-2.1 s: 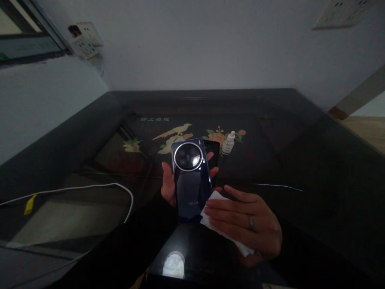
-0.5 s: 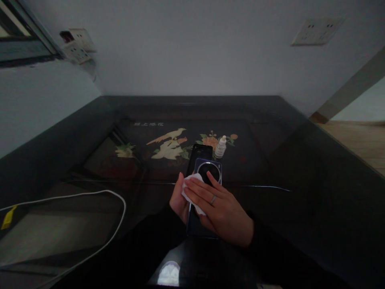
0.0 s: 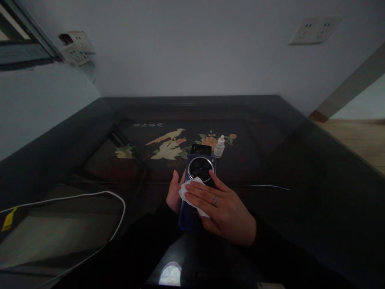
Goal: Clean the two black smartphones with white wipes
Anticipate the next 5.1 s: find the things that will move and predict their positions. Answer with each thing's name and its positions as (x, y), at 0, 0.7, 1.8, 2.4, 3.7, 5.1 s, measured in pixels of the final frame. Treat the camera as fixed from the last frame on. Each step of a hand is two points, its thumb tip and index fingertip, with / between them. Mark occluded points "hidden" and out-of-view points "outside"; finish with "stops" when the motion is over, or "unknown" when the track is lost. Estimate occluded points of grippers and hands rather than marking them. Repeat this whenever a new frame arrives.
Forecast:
dark blue vivo smartphone: (197, 190) (195, 194) (197, 197) (205, 221) (211, 240) (200, 196)
white wipe: (194, 197) (225, 190) (227, 172) (225, 178) (231, 191) (222, 170)
left hand: (177, 171)/(195, 165) (175, 170)/(201, 163) (183, 177)/(201, 169) (197, 190)/(211, 179) (200, 192)/(233, 202) (172, 170)/(205, 165)
right hand: (201, 211)/(185, 196) (230, 205)/(215, 194) (234, 183)/(218, 167) (235, 178)/(216, 181) (234, 182)/(221, 195) (227, 185)/(214, 167)

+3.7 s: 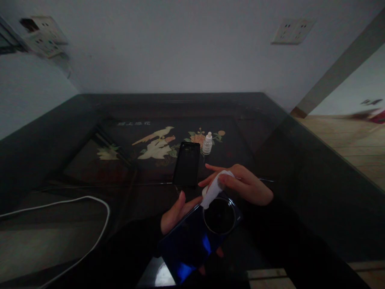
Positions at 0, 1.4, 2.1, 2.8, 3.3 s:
dark blue vivo smartphone: (197, 237) (187, 193) (188, 187) (178, 182) (184, 189)
white wipe: (215, 186) (207, 166) (176, 188) (189, 200) (173, 217)
left hand: (186, 190)/(219, 197) (157, 169)/(192, 162) (166, 171)/(195, 174) (152, 164)/(181, 157) (155, 167)/(187, 161)
right hand: (218, 178)/(207, 191) (212, 181)/(199, 164) (181, 201)/(166, 185) (196, 222)/(178, 206) (180, 239)/(161, 218)

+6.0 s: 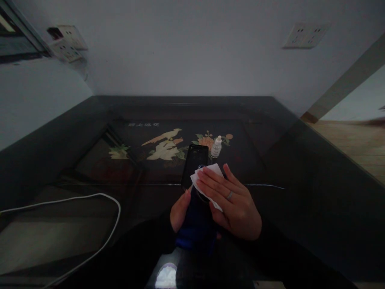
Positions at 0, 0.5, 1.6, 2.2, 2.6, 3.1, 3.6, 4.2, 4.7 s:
dark blue vivo smartphone: hidden hidden (195, 196) (201, 206) (201, 206) (201, 212) (200, 219) (194, 197) (192, 199)
white wipe: (207, 185) (206, 185) (235, 164) (233, 164) (231, 170) (218, 181) (215, 185) (203, 199) (244, 161)
right hand: (213, 201)/(197, 184) (211, 204)/(196, 186) (237, 161)/(233, 158) (240, 159)/(233, 160) (233, 174)/(219, 164) (224, 191)/(207, 179) (222, 197)/(205, 186) (210, 210)/(197, 197) (246, 164)/(235, 155)

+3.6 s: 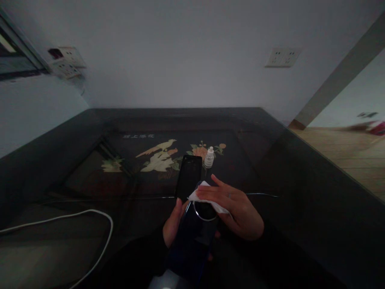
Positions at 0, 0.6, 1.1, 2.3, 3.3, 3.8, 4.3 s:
dark blue vivo smartphone: (194, 234) (188, 210) (185, 213) (187, 216) (188, 215) (189, 214) (189, 209)
white wipe: (207, 197) (196, 213) (234, 172) (213, 208) (210, 208) (210, 205) (200, 204)
left hand: (183, 196)/(209, 197) (171, 181)/(195, 180) (165, 180)/(200, 182) (153, 199)/(179, 191) unknown
right hand: (214, 209)/(197, 199) (202, 224)/(189, 211) (236, 176)/(225, 166) (211, 213)/(203, 201) (212, 219)/(200, 201) (216, 212)/(202, 198) (204, 212)/(191, 198)

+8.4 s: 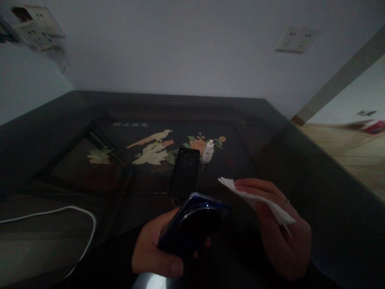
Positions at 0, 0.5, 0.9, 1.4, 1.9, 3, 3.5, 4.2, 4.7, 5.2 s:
dark blue vivo smartphone: (191, 226) (186, 221) (185, 221) (185, 220) (185, 218) (170, 207) (178, 213) (176, 214) (171, 265) (160, 197)
white wipe: (256, 199) (235, 206) (222, 209) (215, 211) (216, 201) (206, 205) (212, 186) (207, 184) (201, 212) (227, 164)
left hand: (184, 279)/(203, 225) (193, 262)/(199, 208) (195, 260)/(197, 201) (200, 257)/(199, 195) (200, 250)/(198, 193) (188, 232)/(175, 186) (193, 249)/(188, 206) (190, 253)/(190, 203) (175, 271)/(199, 212) (151, 178)/(176, 168)
right hand: (255, 201)/(236, 193) (240, 213)/(220, 205) (229, 221)/(209, 205) (219, 226)/(204, 205) (221, 218)/(206, 200) (208, 197)/(201, 199) (210, 204)/(193, 190) (201, 205)/(182, 191) (191, 238)/(178, 238) (229, 171)/(222, 161)

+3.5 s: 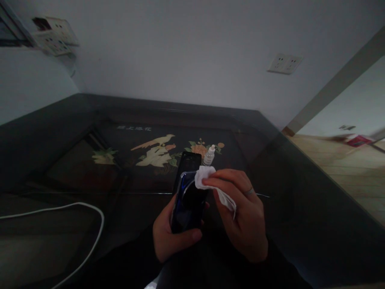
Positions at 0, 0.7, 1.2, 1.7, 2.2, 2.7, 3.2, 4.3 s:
dark blue vivo smartphone: (189, 205) (187, 205) (183, 248) (171, 192) (177, 180) (201, 186) (217, 187) (192, 185)
white wipe: (214, 185) (210, 184) (204, 210) (226, 168) (215, 180) stops
black phone case with charm: (189, 164) (189, 164) (189, 164) (189, 164) (189, 164) (188, 169) (187, 174) (175, 183)
left hand: (205, 230)/(195, 201) (203, 233)/(197, 198) (189, 250)/(204, 206) (166, 175)/(183, 169) (185, 170)/(167, 148) (203, 173)/(188, 149) (180, 169)/(177, 159) (183, 180)/(172, 162)
right hand: (217, 194)/(204, 183) (211, 195)/(196, 183) (202, 223)/(190, 223) (229, 173)/(222, 164) (221, 180)/(213, 168) (218, 181)/(215, 162) (234, 173)/(228, 162) (199, 174)/(203, 158)

